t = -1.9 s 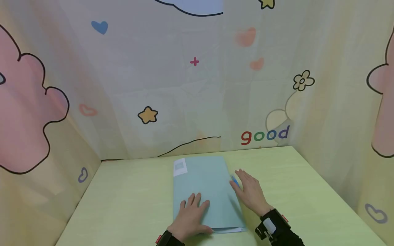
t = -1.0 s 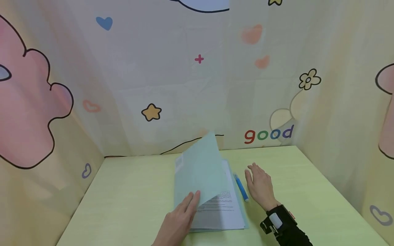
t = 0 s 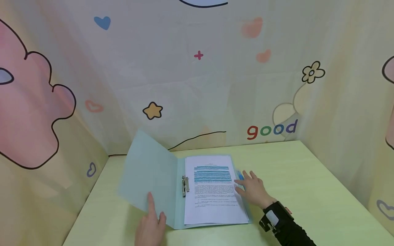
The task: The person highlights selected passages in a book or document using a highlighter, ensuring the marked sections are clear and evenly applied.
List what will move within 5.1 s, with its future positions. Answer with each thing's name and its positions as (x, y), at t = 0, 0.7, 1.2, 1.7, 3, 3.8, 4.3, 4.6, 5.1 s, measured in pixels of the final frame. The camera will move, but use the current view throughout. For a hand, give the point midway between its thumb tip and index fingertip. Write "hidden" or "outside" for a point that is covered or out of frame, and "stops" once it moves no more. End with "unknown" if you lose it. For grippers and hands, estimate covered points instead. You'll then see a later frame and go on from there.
blue highlighter: (241, 177) (241, 177) (241, 177) (241, 177) (247, 165) (237, 164) (235, 164) (231, 166) (228, 166)
clear highlighter cap: hidden hidden hidden hidden (233, 174) (223, 176) (219, 179) (217, 181) (214, 182)
left hand: (161, 197) (157, 213) (157, 214) (164, 205) (194, 188) (208, 187) (214, 185) (217, 185) (217, 183)
right hand: (236, 181) (236, 188) (236, 188) (246, 181) (253, 161) (243, 159) (240, 159) (237, 160) (233, 161)

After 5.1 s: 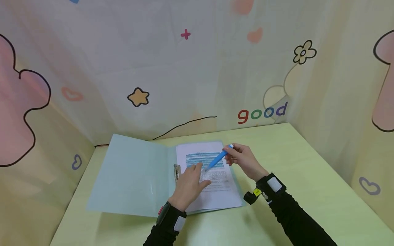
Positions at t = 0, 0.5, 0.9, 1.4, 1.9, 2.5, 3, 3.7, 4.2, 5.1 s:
blue highlighter: (220, 157) (219, 158) (218, 158) (218, 158) (218, 159) (217, 161) (228, 151) (230, 149) (230, 148) (219, 154)
clear highlighter cap: (206, 169) (206, 170) (205, 171) (206, 169) (206, 170) (202, 175) (204, 191) (207, 213) (206, 214) (204, 217)
left hand: (209, 171) (210, 171) (214, 168) (214, 165) (214, 166) (215, 165) (207, 188) (211, 209) (211, 209) (202, 188)
right hand: (225, 148) (224, 148) (223, 149) (219, 155) (215, 160) (216, 160) (228, 147) (231, 145) (229, 142) (214, 151)

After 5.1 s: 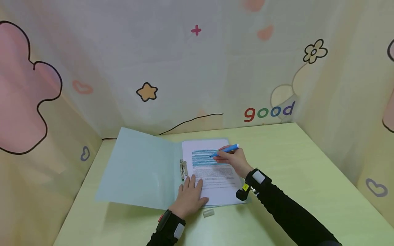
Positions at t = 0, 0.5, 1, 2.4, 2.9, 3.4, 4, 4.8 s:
blue highlighter: (225, 151) (213, 157) (208, 159) stops
right hand: (220, 149) (206, 156) (203, 158) stops

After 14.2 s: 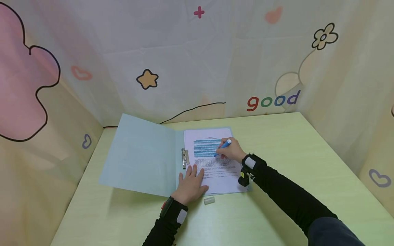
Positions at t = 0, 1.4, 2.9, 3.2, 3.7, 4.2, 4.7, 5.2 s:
blue highlighter: (223, 148) (225, 147) (229, 147) (230, 147) (231, 147) stops
right hand: (220, 150) (222, 149) (226, 149) (227, 149) stops

